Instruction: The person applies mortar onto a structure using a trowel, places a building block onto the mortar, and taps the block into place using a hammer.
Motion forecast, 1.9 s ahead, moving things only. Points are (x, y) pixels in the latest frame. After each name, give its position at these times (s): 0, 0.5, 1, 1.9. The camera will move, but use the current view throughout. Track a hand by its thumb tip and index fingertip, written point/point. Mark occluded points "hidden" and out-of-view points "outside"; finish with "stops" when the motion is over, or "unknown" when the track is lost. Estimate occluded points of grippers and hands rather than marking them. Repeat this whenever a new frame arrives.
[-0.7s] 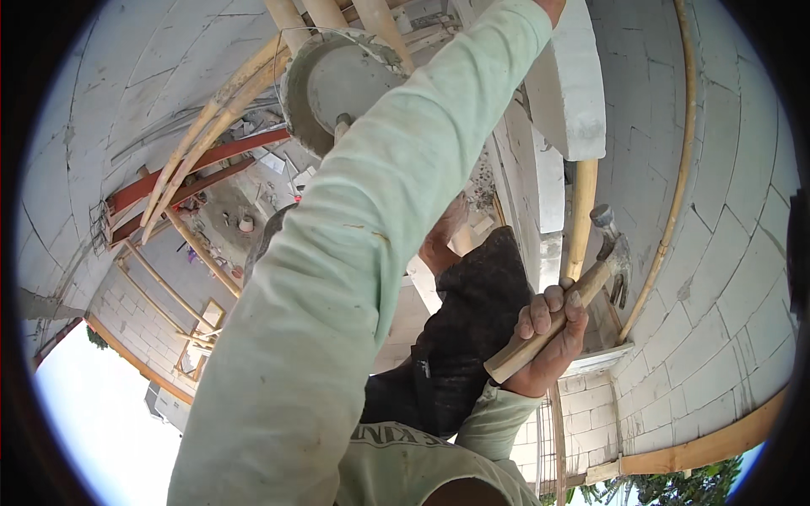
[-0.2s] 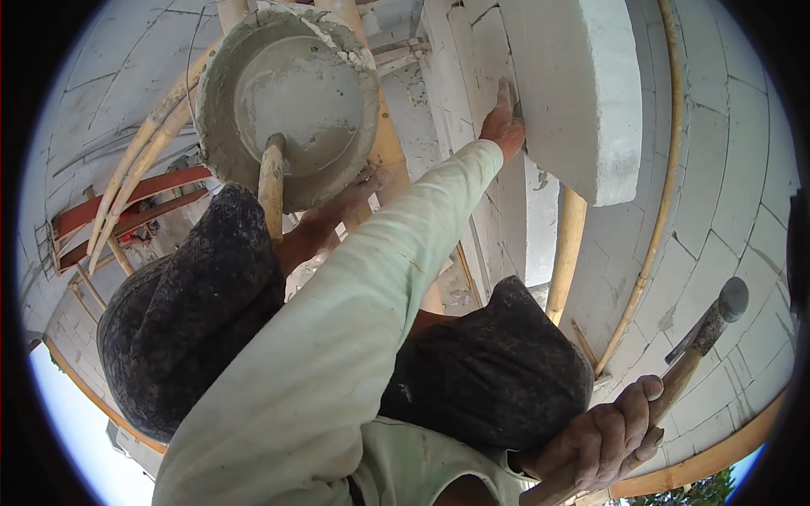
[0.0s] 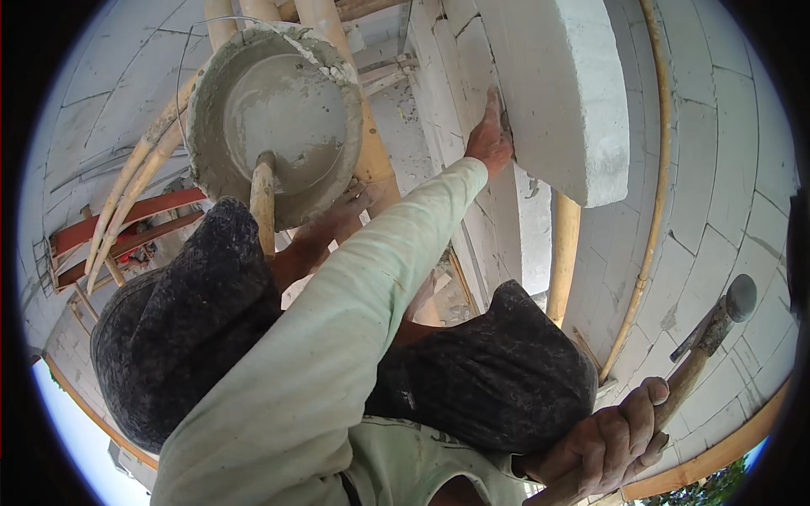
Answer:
claw hammer with wooden handle: (678, 385) (674, 360) (610, 238) (605, 218)
left hand: (498, 137)/(487, 89) (499, 107)/(470, 74) (477, 32)/(461, 41) outside
right hand: (665, 423)/(665, 379) (668, 392)/(664, 349) (610, 240)/(603, 228) (605, 211)/(598, 206)

